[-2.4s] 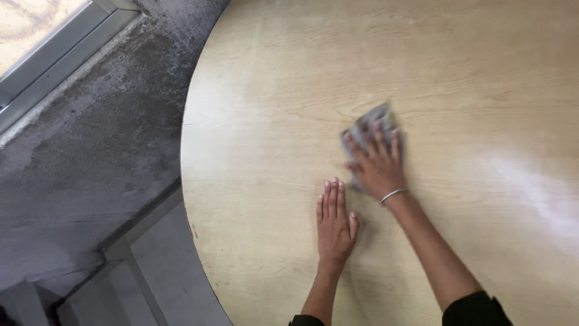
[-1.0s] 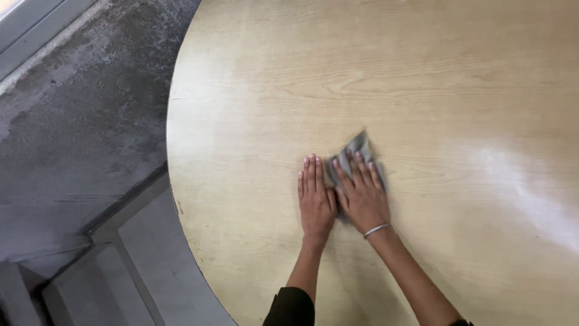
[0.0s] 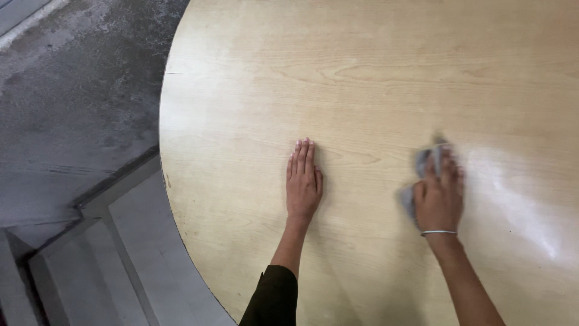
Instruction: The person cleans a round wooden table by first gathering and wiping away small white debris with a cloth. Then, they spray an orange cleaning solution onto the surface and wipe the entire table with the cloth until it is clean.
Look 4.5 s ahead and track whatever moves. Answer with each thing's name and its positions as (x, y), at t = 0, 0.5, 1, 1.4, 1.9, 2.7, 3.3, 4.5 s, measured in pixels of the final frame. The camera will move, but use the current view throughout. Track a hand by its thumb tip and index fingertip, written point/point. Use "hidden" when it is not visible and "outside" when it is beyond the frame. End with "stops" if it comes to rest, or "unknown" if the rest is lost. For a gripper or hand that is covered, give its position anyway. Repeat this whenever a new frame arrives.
gray cleaning cloth: (429, 179) (338, 159) (283, 93) (317, 91) (248, 95) (244, 69) (179, 70) (137, 60)
left hand: (317, 167)/(312, 142) (308, 168)/(302, 142) (216, 111)/(205, 91) (195, 108)/(184, 85) (192, 104)/(186, 82) (175, 106)/(167, 84) (135, 101)/(127, 90) (117, 98)/(105, 87)
right hand: (421, 177)/(433, 152) (324, 166)/(324, 139) (268, 95)/(275, 68) (305, 88)/(320, 59) (237, 104)/(235, 75) (234, 76)/(232, 49) (176, 79)/(160, 58) (133, 71)/(116, 47)

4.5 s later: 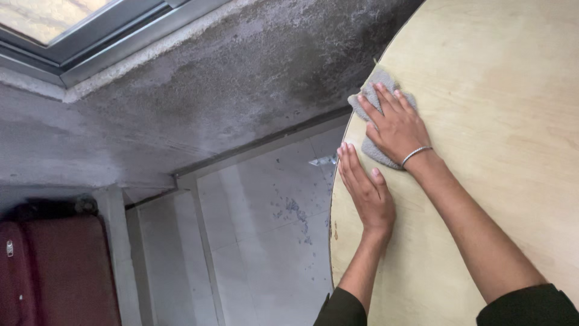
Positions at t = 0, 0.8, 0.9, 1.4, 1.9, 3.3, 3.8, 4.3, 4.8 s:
gray cleaning cloth: (383, 115) (367, 255) (408, 270) (398, 275) (382, 254) outside outside outside outside
left hand: (373, 167)/(349, 145) (329, 259)/(311, 235) (328, 258)/(310, 234) (354, 258)/(345, 231) outside/(310, 320) outside outside outside outside
right hand: (369, 124)/(361, 94) (359, 275)/(336, 251) (401, 288)/(379, 258) (383, 293)/(370, 265) (353, 271)/(348, 237) outside outside outside outside

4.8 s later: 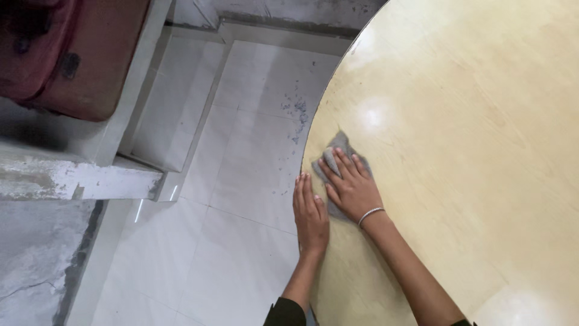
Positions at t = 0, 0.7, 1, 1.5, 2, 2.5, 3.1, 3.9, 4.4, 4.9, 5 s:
gray cleaning cloth: (342, 173) (516, 192) (429, 204) (314, 275) (326, 223) (352, 259) (481, 255) (529, 264) (402, 219) (360, 148) (354, 144)
left hand: (316, 195)/(307, 174) (354, 228)/(350, 206) (324, 248)/(317, 227) (285, 289)/(277, 267) (314, 297)/(302, 269) (356, 304)/(333, 271) outside/(357, 283) (419, 316)/(399, 280) (419, 276)/(387, 241) (370, 185)/(343, 163) (365, 177)/(338, 157)
right hand: (327, 186)/(321, 159) (485, 187)/(503, 159) (405, 204)/(419, 174) (309, 291)/(289, 268) (315, 242)/(303, 217) (347, 281)/(333, 252) (453, 254)/(469, 220) (509, 268)/(514, 237) (383, 238)/(381, 208) (345, 170)/(343, 141) (340, 162)/(337, 135)

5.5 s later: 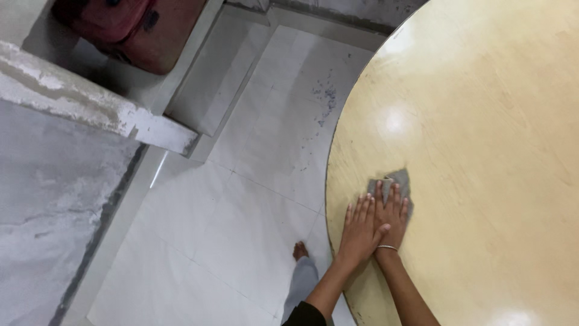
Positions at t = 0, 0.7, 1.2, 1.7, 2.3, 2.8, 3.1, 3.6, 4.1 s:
gray cleaning cloth: (391, 197) (401, 129) (428, 60) outside (447, 0) (507, 41) (496, 63) (530, 93) outside
left hand: (389, 226)/(371, 199) (380, 148)/(379, 120) (407, 83)/(408, 56) (418, 25)/(416, 7) (436, 8)/outside (446, 25)/(463, 11) (464, 31)/(479, 22) (523, 66)/(547, 57) (555, 85)/outside
right hand: (371, 206)/(382, 183) (381, 126)/(401, 110) (405, 61)/(429, 43) outside (427, 10)/outside (494, 36)/(524, 23) (493, 50)/(521, 53) (520, 85)/(554, 82) outside

